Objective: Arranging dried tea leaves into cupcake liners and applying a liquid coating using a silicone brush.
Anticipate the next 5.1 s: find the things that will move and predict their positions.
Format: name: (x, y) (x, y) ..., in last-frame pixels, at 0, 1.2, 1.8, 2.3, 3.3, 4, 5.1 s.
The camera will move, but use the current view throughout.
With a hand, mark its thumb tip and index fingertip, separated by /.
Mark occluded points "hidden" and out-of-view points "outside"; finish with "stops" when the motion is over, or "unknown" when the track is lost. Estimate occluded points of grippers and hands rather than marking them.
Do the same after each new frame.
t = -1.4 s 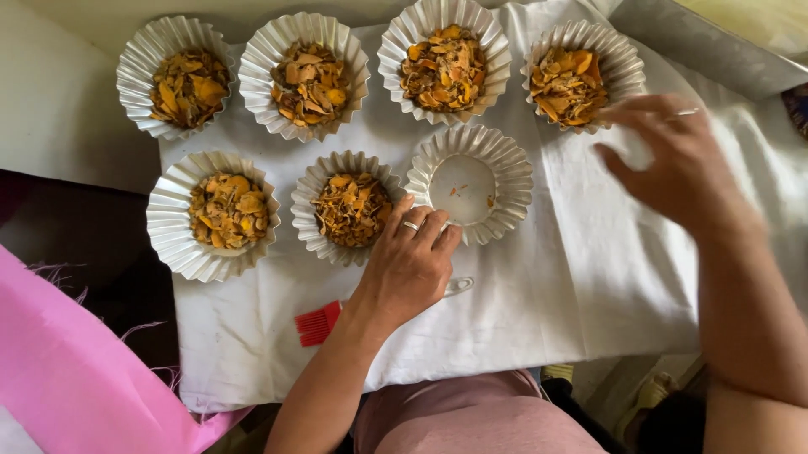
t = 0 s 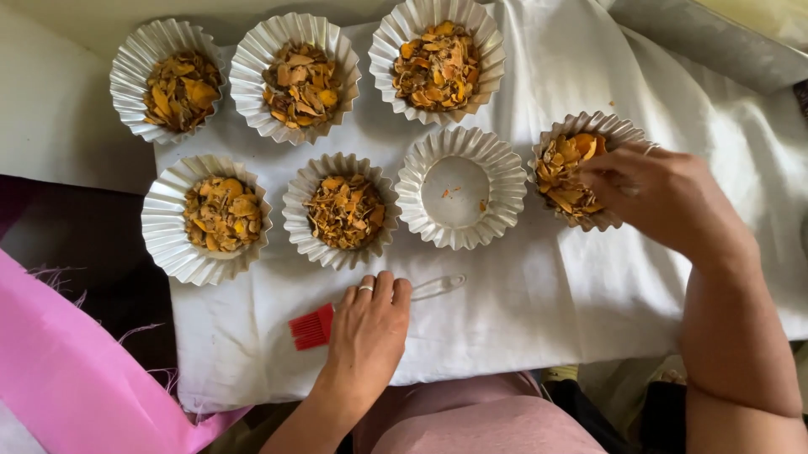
red silicone brush with clear handle: (376, 304) (335, 364) (375, 290) (342, 281) (361, 285) (331, 275) (342, 276)
small oblong dried slice: hidden (573, 141) (479, 188) (397, 196) stops
small brownish dried slice: hidden hidden hidden hidden (480, 172) hidden (463, 204)
left hand: (389, 305)/(399, 289) (373, 318)/(366, 291) (443, 221)/(437, 192) (390, 215)/(380, 183) (421, 221)/(410, 189) (375, 210)/(364, 184) (401, 207)/(389, 185)
right hand: (584, 183)/(580, 168) (599, 148)/(580, 129) (512, 184)/(490, 162) (481, 205)/(462, 180) (501, 173)/(500, 170) (499, 166)/(487, 148) (610, 142)/(609, 157)

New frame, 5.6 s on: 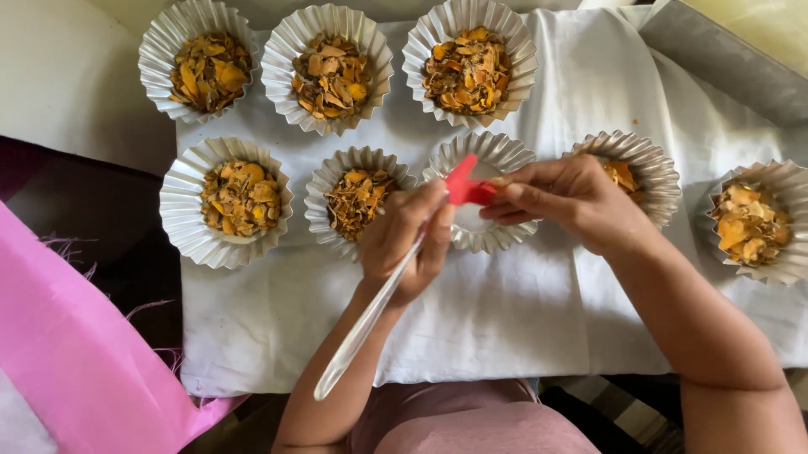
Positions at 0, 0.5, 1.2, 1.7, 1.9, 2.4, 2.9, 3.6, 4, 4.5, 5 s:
red silicone brush with clear handle: (395, 277) (360, 271) (372, 278) (372, 277) (371, 277) (422, 284) (358, 266) (385, 267) (404, 283) (364, 261) (378, 265)
round orange dried slice: (490, 192) (473, 215) stops
small orange dried slice: hidden hidden hidden hidden (633, 163) (505, 198) stops
thin tan dried slice: hidden hidden hidden hidden hidden hidden hidden hidden (528, 185) (520, 187) (495, 198)
left hand: (453, 216)/(449, 194) (402, 202)/(394, 175) (422, 206)/(409, 181) (421, 205)/(409, 180) (422, 206)/(410, 182) (473, 221)/(468, 198) (409, 206)/(401, 178) (438, 205)/(428, 181) (462, 235)/(459, 208) (418, 207)/(413, 183) (432, 205)/(421, 179)
right hand: (506, 193)/(491, 193) (505, 203)/(499, 175) (640, 180)/(657, 194) (634, 178)/(646, 198) (652, 161)/(643, 170) (512, 197)/(495, 157) (545, 181)/(531, 148) (617, 167)/(624, 194) (545, 190)/(535, 179) (531, 204)/(518, 189) (616, 177)/(622, 174)

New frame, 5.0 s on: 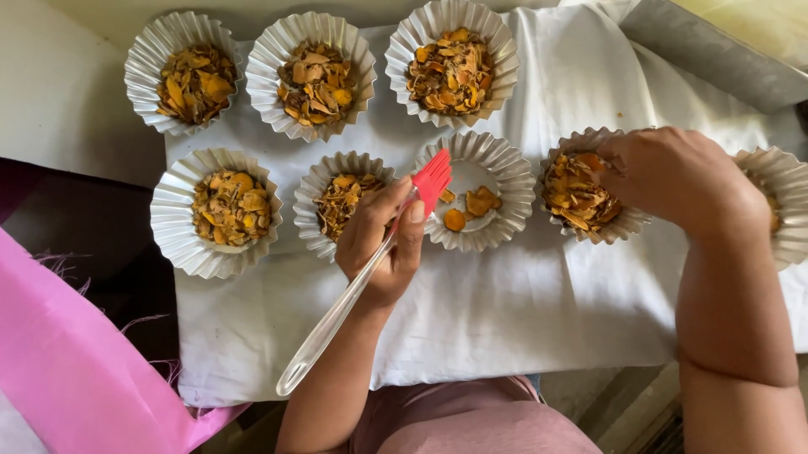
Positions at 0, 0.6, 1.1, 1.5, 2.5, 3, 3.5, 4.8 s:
red silicone brush with clear handle: (366, 271) (372, 274) (378, 273) (377, 273) (348, 272) (375, 271) stops
large orange dried slice: hidden hidden hidden (604, 176) (476, 195) (469, 188) stops
left hand: (416, 210)/(405, 185) (423, 210)/(413, 190) (430, 212)/(419, 189) (429, 211)/(418, 189) (396, 207)/(388, 184) (423, 209)/(410, 187) (428, 213)/(417, 190) (426, 214)/(416, 191)
right hand: (601, 174)/(608, 170) (619, 176)/(628, 171) (617, 174)/(624, 174) (638, 175)/(650, 183) (512, 185)/(497, 170) (581, 214)/(582, 196) (593, 174)/(617, 194) (564, 192)/(595, 195)

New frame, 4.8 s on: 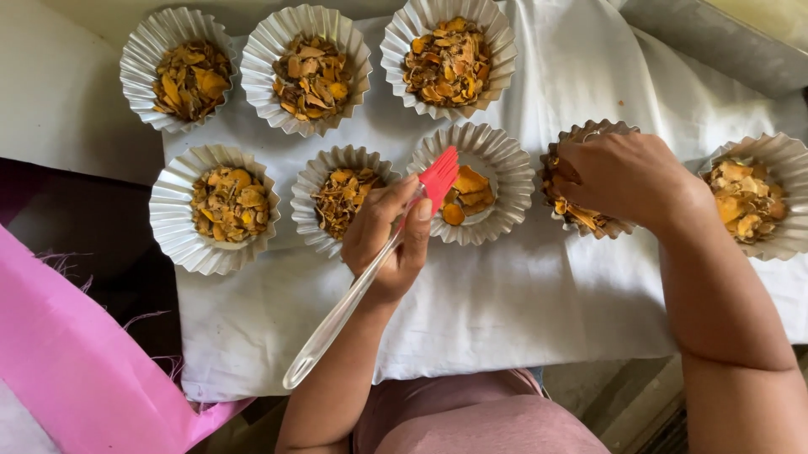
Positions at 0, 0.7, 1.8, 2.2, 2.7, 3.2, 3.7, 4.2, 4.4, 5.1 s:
red silicone brush with clear handle: (372, 267) (377, 252) (361, 263) (365, 262) (380, 269) (359, 260) (367, 261) (414, 291) (387, 278) (376, 265)
curled dried slice: hidden hidden hidden (583, 164) (497, 171) hidden hidden hidden hidden hidden
left hand: (422, 206)/(411, 183) (431, 214)/(433, 189) (415, 203)/(406, 181) (419, 206)/(412, 182) (431, 217)/(425, 192) (410, 201)/(402, 177) (421, 203)/(412, 180) (462, 233)/(450, 206) (440, 223)/(430, 198) (429, 205)/(418, 183)
right hand: (564, 183)/(596, 185) (504, 201)/(493, 179) (589, 188)/(608, 193) (591, 166)/(584, 161) (507, 183)/(496, 172) (507, 164)/(494, 150) (590, 186)/(616, 194) (504, 195)/(494, 182) (493, 204)/(481, 187) (590, 204)/(626, 207)

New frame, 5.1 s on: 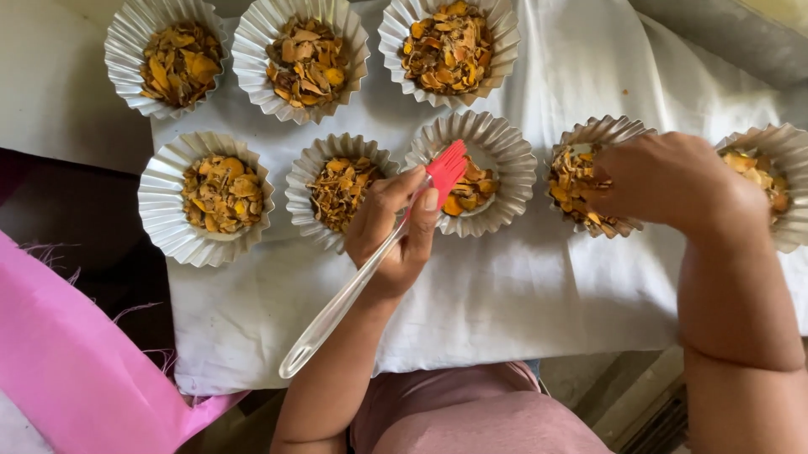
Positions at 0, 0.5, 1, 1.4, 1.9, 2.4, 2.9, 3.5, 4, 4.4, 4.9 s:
red silicone brush with clear handle: (375, 260) (370, 259) (401, 279) (419, 271) (383, 262) (382, 264) (381, 256) (367, 259) (370, 258) (372, 258) (377, 258)
left hand: (430, 198)/(419, 175) (425, 195)/(414, 173) (454, 224)/(440, 195) (461, 207)/(457, 191) (431, 192)/(419, 171) (432, 194)/(420, 173) (430, 193)/(430, 174) (414, 191)/(409, 171) (422, 191)/(414, 172) (423, 191)/(416, 174) (427, 192)/(421, 175)
right hand: (593, 197)/(630, 201) (600, 186)/(626, 195) (522, 183)/(515, 169) (494, 177)/(489, 170) (592, 190)/(604, 194) (617, 175)/(632, 188) (505, 165)/(500, 148) (553, 150)/(553, 137) (592, 175)/(605, 184) (560, 185)/(596, 165) (599, 151)/(620, 170)

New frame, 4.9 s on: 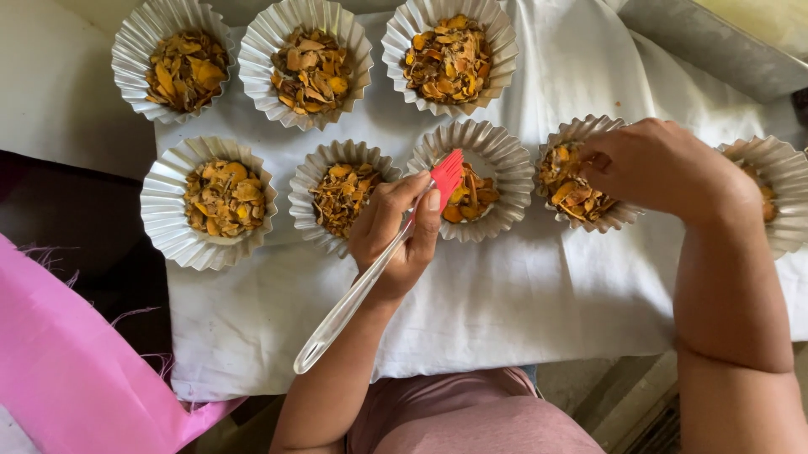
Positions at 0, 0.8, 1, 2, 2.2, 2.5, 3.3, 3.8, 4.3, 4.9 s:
red silicone brush with clear handle: (381, 261) (393, 277) (371, 269) (391, 277) (412, 270) (405, 274) (382, 270) (391, 270) (392, 276) (376, 278)
small orange dried slice: hidden (485, 167) (478, 150) hidden hidden hidden hidden hidden hidden hidden
left hand: (431, 197)/(424, 180) (441, 209)/(435, 187) (423, 204)/(414, 180) (442, 227)/(434, 201) (460, 210)/(457, 195) (454, 213)/(446, 193) (432, 203)/(420, 181) (441, 205)/(429, 183) (446, 213)/(442, 194) (425, 217)/(417, 195)
right hand: (594, 159)/(615, 178) (486, 172)/(483, 164) (513, 156)/(509, 145) (544, 180)/(543, 165) (501, 198)/(493, 181) (504, 190)/(499, 174) (561, 189)/(566, 159) (599, 160)/(610, 170) (505, 196)/(491, 179) (531, 170)/(516, 140)

